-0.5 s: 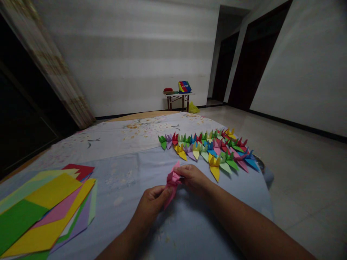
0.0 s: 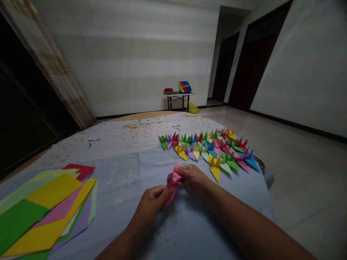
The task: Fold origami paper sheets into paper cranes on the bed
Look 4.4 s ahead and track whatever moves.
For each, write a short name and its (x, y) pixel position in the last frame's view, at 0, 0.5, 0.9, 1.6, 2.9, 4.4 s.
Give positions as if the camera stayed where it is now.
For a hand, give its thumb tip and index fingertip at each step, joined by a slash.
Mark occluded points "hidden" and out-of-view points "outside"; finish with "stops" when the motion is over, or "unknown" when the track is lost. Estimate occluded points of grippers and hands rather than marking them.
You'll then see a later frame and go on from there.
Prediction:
pink paper crane: (173, 182) (173, 182) (173, 184) (164, 178) (166, 186) (180, 170)
left hand: (175, 188)/(175, 199) (174, 187)/(175, 196) (175, 187)/(175, 195) (164, 179)/(170, 184) (162, 178)/(161, 174) (153, 177)/(154, 173)
right hand: (175, 168)/(177, 178) (174, 170)/(175, 179) (172, 171)/(174, 181) (170, 174)/(169, 169) (168, 179)/(167, 178) (184, 165)/(182, 165)

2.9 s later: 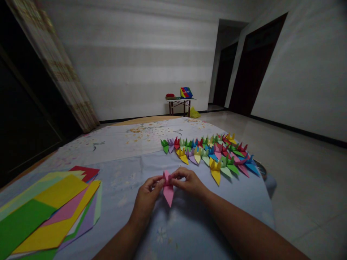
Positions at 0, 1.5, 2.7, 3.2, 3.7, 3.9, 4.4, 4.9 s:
pink paper crane: (168, 188) (183, 173) (174, 149) (173, 154) stops
left hand: (165, 179)/(164, 177) (156, 179)/(156, 175) (158, 179)/(159, 176) (158, 180)/(160, 177) (158, 180)/(160, 177) (159, 179)/(160, 176) (160, 182)/(160, 178) (166, 189)/(170, 183)
right hand: (171, 181)/(170, 180) (185, 168)/(183, 169) (178, 149)/(176, 148) (174, 151)/(174, 152) (178, 147)/(174, 145) (176, 155)/(172, 154) (173, 177)/(168, 176) (174, 183)/(170, 182)

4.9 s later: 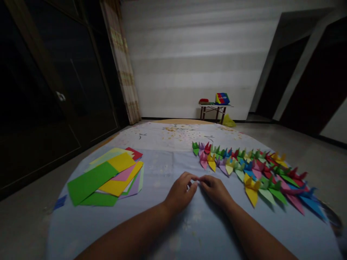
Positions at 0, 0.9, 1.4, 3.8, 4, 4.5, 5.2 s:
pale green paper sheet: (140, 181) (140, 181) (140, 181) hidden (140, 182) (139, 179) (160, 183)

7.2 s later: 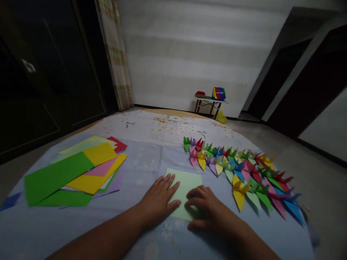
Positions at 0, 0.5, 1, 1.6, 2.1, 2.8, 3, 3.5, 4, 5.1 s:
left hand: (180, 203)/(180, 184) (176, 209)/(178, 204) (165, 198)/(166, 198) (168, 188)/(167, 176) (168, 185)/(170, 187) (168, 186)/(169, 191) (167, 187)/(169, 192) (168, 186)/(169, 191) (170, 186)/(169, 188) (172, 191)/(169, 186)
right hand: (190, 230)/(185, 209) (197, 205)/(191, 206) (202, 200)/(201, 206) (199, 191)/(203, 196) (199, 190)/(202, 195) (199, 189)/(202, 194) (199, 189)/(202, 195) (199, 189)/(202, 195) (199, 189)/(202, 193) (198, 187)/(201, 181)

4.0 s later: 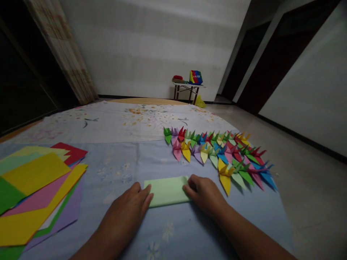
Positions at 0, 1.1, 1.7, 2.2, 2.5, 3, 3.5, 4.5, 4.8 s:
left hand: (151, 195)/(152, 195) (155, 200)/(152, 193) (155, 200)/(152, 192) (154, 201)/(152, 193) (154, 202)/(152, 192) (158, 204)/(156, 190) (159, 257)/(151, 211) (177, 241)/(167, 208) (170, 221)/(170, 206)
right hand: (186, 187)/(190, 190) (185, 186)/(187, 177) (186, 183)/(187, 174) (158, 247)/(158, 202) (187, 235)/(183, 201) (171, 216)/(166, 205) (175, 214)/(167, 205) (189, 210)/(182, 197) (184, 204)/(180, 203)

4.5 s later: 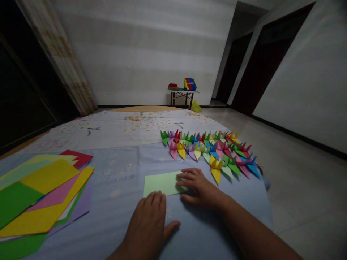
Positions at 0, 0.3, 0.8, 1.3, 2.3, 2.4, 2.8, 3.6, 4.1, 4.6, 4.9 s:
pale green paper sheet: (165, 183) (164, 183) (174, 186) (172, 190) (168, 184) stops
left hand: (174, 222)/(166, 199) (168, 207)/(168, 195) (162, 192)/(167, 187) (165, 207)/(171, 205) (164, 206)/(164, 193) (164, 206)/(164, 193) (165, 205)/(164, 193) (165, 202)/(164, 193) (163, 190)/(163, 193) (164, 194)/(162, 194) (164, 195)/(162, 195)
right hand: (184, 196)/(178, 187) (180, 192)/(176, 192) (192, 177)/(182, 169) (182, 196)/(177, 197) (174, 184)/(174, 171) (174, 184)/(174, 171) (174, 184)/(173, 171) (173, 184)/(173, 170) (174, 184)/(173, 170) (168, 191)/(170, 171) (174, 190)/(178, 168)

